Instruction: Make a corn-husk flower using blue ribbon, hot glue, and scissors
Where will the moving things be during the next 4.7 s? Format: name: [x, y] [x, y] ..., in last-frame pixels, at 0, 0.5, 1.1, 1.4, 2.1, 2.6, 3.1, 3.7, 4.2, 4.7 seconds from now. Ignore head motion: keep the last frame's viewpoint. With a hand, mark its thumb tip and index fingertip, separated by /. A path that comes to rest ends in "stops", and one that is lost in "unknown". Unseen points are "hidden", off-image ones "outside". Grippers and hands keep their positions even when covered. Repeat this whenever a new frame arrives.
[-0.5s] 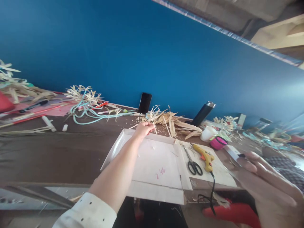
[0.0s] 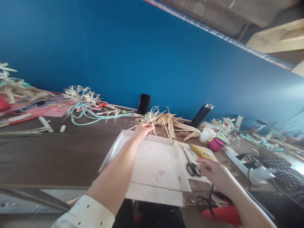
black-handled scissors: [190, 164] [193, 162] [165, 140] [158, 141] [162, 136] [193, 159] [191, 164] [192, 168] [190, 165] [190, 165]
left hand: [155, 126]/[154, 128] [154, 123]/[152, 125] [151, 117]/[149, 119] [150, 116]/[150, 118] [153, 118]/[154, 121] [154, 120]/[152, 123] [155, 122]/[154, 125] [156, 124]/[155, 126] [155, 124]/[155, 126] [153, 125]/[154, 126]
right hand: [197, 164]/[195, 160] [197, 167]/[194, 161] [165, 143]/[165, 138] [157, 141]/[155, 139] [159, 134]/[160, 135] [194, 163]/[203, 165] [195, 170]/[199, 168] [197, 175]/[198, 170] [185, 146]/[189, 149] [153, 122]/[152, 122]

